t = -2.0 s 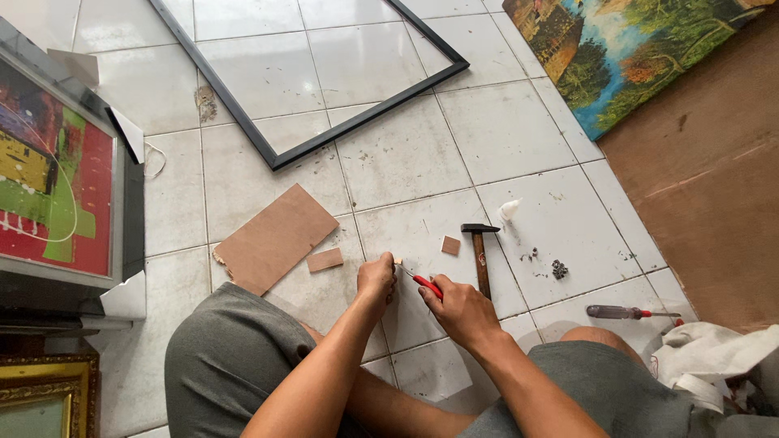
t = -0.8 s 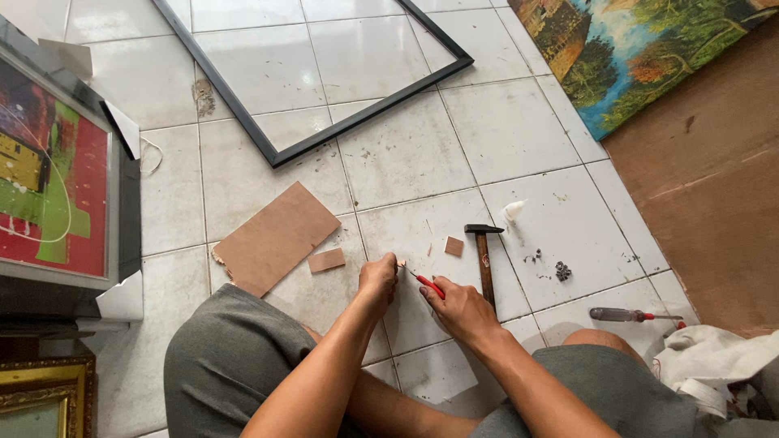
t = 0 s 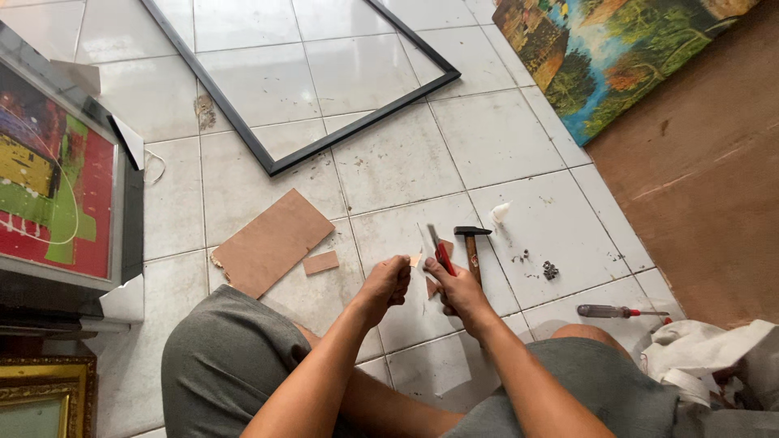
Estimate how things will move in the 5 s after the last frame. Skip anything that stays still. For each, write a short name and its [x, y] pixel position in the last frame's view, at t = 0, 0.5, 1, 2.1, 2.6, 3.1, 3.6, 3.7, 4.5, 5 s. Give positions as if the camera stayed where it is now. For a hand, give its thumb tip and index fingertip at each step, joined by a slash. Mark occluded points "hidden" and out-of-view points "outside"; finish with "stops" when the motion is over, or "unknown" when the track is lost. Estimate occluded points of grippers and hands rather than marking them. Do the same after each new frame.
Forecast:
red utility knife: [442, 255] [441, 251] [443, 255] [428, 293] [423, 290] [423, 293] [418, 296] [417, 295] [430, 291] [420, 312]
small triangular wood piece: [414, 259] [422, 268] [404, 259] [388, 272] [391, 274] [392, 274] [391, 275] [392, 275] [406, 244] [322, 173]
left hand: [411, 259]/[400, 274] [423, 264]/[427, 286] [406, 263]/[405, 258] [383, 270]/[390, 275] [385, 267]/[395, 276] [386, 269]/[393, 278] [385, 271]/[394, 280] [385, 271]/[394, 281] [402, 234]/[403, 251] [325, 167]/[318, 176]
right hand: [425, 259]/[429, 276] [421, 267]/[423, 263] [417, 273]/[423, 256] [421, 295]/[432, 312] [416, 292]/[424, 304] [415, 292]/[419, 301] [411, 298]/[421, 313] [410, 298]/[421, 312] [422, 300]/[437, 278] [358, 208]/[363, 204]

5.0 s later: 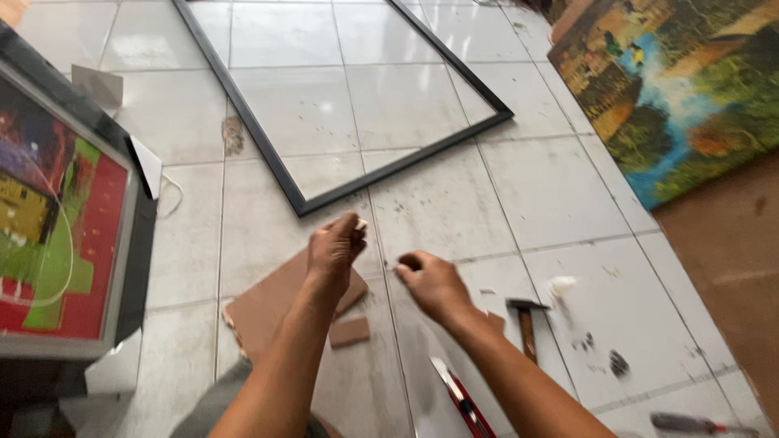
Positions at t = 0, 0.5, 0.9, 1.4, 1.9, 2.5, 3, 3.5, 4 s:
small triangular wood piece: [360, 225] [307, 183] [386, 206] [457, 283] [448, 282] [456, 285] [457, 289] [427, 272] [418, 273]
black rectangular picture frame: [335, 75] [323, 63] [321, 72] [340, 122] [347, 116] [348, 113] [343, 118] stops
small white glue bottle: [561, 287] [561, 287] [561, 287] [561, 287] [561, 287] [561, 287] [562, 275] [482, 299] [475, 302]
left hand: [364, 217]/[355, 227] [298, 176]/[281, 182] [393, 209]/[380, 194] [451, 285]/[451, 277] [445, 282]/[447, 272] [443, 292]/[445, 285] [447, 295]/[453, 279] [429, 281]/[427, 280] [427, 280]/[426, 279]
right hand: [399, 267]/[402, 260] [316, 203]/[316, 193] [375, 245]/[385, 237] [472, 293]/[470, 275] [458, 284]/[457, 275] [462, 278]/[465, 265] [549, 272]/[555, 267] [463, 306]/[468, 304] [461, 301]/[467, 310]

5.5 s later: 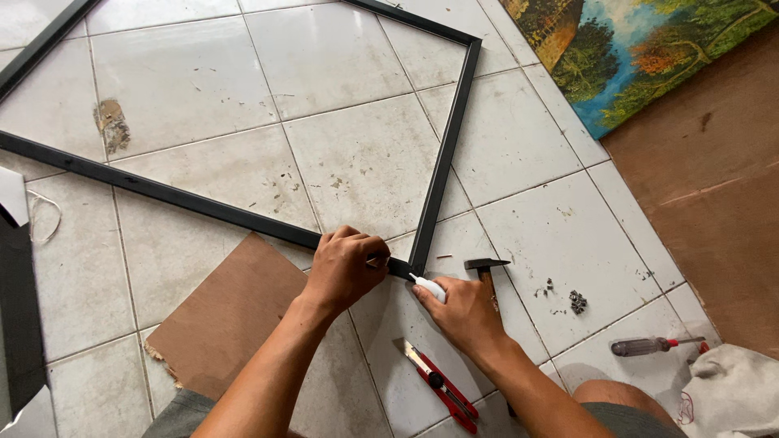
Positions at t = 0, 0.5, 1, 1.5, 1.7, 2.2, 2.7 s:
small triangular wood piece: [375, 259] [374, 253] [371, 250] [411, 263] [413, 256] [414, 255] [418, 264]
small white glue bottle: [430, 287] [430, 290] [428, 288] [508, 234] [505, 237] stops
left hand: [381, 264]/[381, 263] [384, 262]/[382, 255] [385, 257]/[384, 252] [408, 270]/[399, 261] [409, 262]/[407, 255] [404, 256]/[406, 248] [408, 260]/[411, 247]
right hand: [419, 286]/[428, 297] [417, 291]/[429, 302] [418, 284]/[428, 295] [498, 237]/[505, 228] [497, 244]/[508, 231] [413, 283]/[424, 255] [418, 277]/[427, 252]

